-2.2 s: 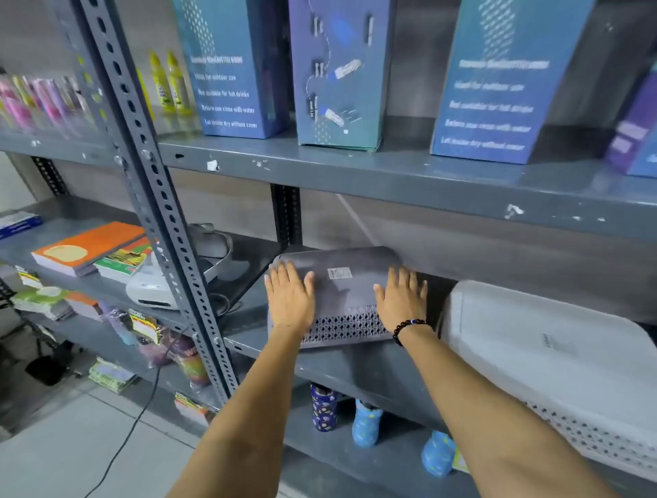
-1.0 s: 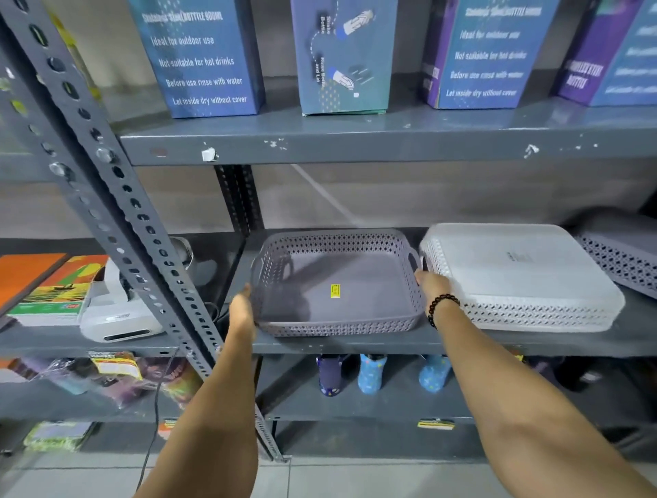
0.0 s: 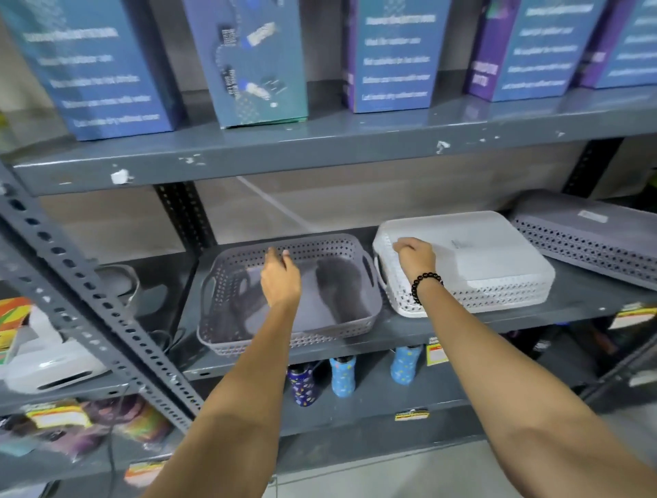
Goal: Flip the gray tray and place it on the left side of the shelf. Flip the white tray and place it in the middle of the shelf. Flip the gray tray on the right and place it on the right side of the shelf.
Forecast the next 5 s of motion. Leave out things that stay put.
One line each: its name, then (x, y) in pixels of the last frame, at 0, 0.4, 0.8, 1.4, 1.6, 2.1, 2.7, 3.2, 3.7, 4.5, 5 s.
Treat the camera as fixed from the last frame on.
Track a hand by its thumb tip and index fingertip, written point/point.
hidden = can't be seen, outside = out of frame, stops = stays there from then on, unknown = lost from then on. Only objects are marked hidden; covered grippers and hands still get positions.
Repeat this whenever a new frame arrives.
gray perforated plastic tray: (590, 236) (590, 236) (590, 236) (590, 236) (590, 236) (590, 236) (590, 236) (590, 236) (590, 236) (577, 240) (610, 195)
left hand: (281, 252)/(272, 251) (409, 231)/(391, 232) (393, 234)/(377, 255) (383, 252)/(398, 261) (384, 279)/(383, 285) (381, 286)/(398, 287) (376, 286)/(380, 279) (375, 288)/(393, 282) (420, 245)/(409, 241) (545, 186)/(519, 198) (516, 183)/(536, 201)
right hand: (397, 247)/(395, 242) (510, 227)/(516, 225) (514, 223)/(516, 236) (524, 240)/(529, 244) (528, 254)/(512, 258) (525, 255)/(510, 252) (523, 253)/(508, 253) (525, 258)/(512, 258) (557, 242)/(547, 243) (652, 211)/outside outside

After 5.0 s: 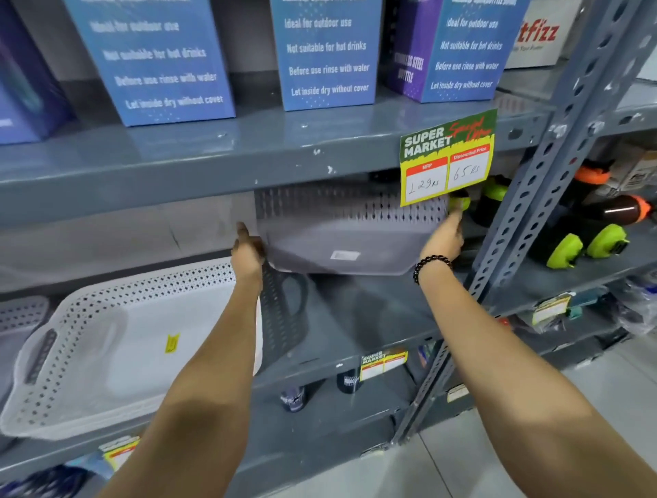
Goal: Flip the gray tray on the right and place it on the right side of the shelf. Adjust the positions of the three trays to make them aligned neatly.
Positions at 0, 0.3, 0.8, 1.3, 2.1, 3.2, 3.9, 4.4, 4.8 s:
white perforated plastic tray: (144, 344) (144, 344) (144, 344) (144, 344) (144, 344) (157, 328) (152, 336) (152, 343) (153, 343)
gray perforated plastic tray: (351, 230) (353, 270) (347, 289) (347, 290) (361, 286) stops
left hand: (242, 221)/(266, 242) (263, 257)/(265, 269) (260, 295)/(257, 284) (261, 300)/(260, 291) (96, 296)/(70, 299) (47, 313)/(53, 299) (34, 328)/(46, 310) (34, 333)/(42, 316) (35, 332)/(43, 317)
right hand: (456, 203)/(441, 215) (456, 254)/(448, 259) (431, 279)/(431, 285) (426, 279)/(433, 286) (286, 266)/(303, 268) (261, 285)/(260, 261) (262, 293)/(259, 265) stops

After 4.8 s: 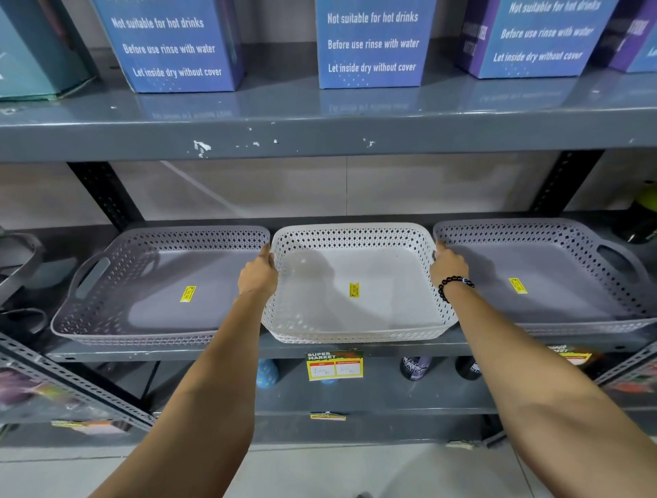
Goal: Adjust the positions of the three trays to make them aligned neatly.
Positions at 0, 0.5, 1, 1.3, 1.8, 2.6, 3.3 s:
right hand: (444, 263)/(441, 237) (444, 264)/(441, 239) (443, 263)/(440, 240) (440, 261)/(439, 239) (443, 263)/(440, 239) (441, 263)/(440, 240) (423, 255)/(440, 235)

